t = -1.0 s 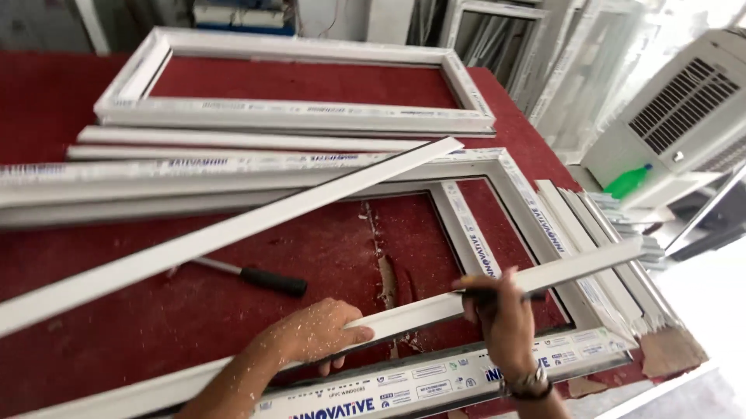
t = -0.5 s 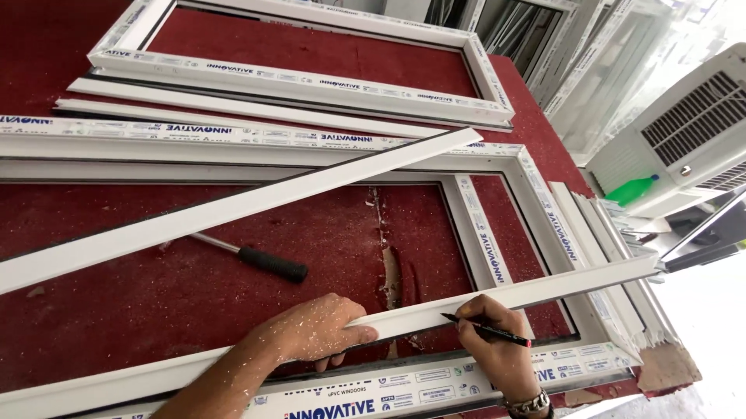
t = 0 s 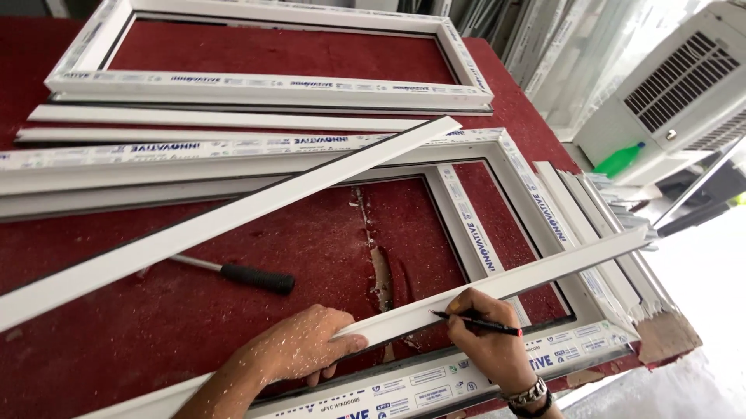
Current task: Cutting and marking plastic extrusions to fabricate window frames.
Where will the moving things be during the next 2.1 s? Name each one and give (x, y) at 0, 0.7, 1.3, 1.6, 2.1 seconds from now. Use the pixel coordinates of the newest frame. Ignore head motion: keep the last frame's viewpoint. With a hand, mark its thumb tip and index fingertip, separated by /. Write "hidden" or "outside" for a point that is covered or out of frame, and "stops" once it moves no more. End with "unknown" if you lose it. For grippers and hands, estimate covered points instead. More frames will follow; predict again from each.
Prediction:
long white plastic strip: (379, 327) (371, 316) (234, 203) (268, 186) (203, 101)
black marker pen: (478, 322) (511, 323) (510, 324) (515, 321) (513, 314)
left hand: (363, 342)/(348, 353) (365, 329)/(338, 333) (165, 268)/(136, 214) (135, 246)/(133, 200) (213, 134)/(196, 77)
right hand: (454, 318)/(452, 315) (487, 311)/(485, 305) (487, 309)/(484, 305) (496, 302)/(492, 295) (495, 295)/(495, 292)

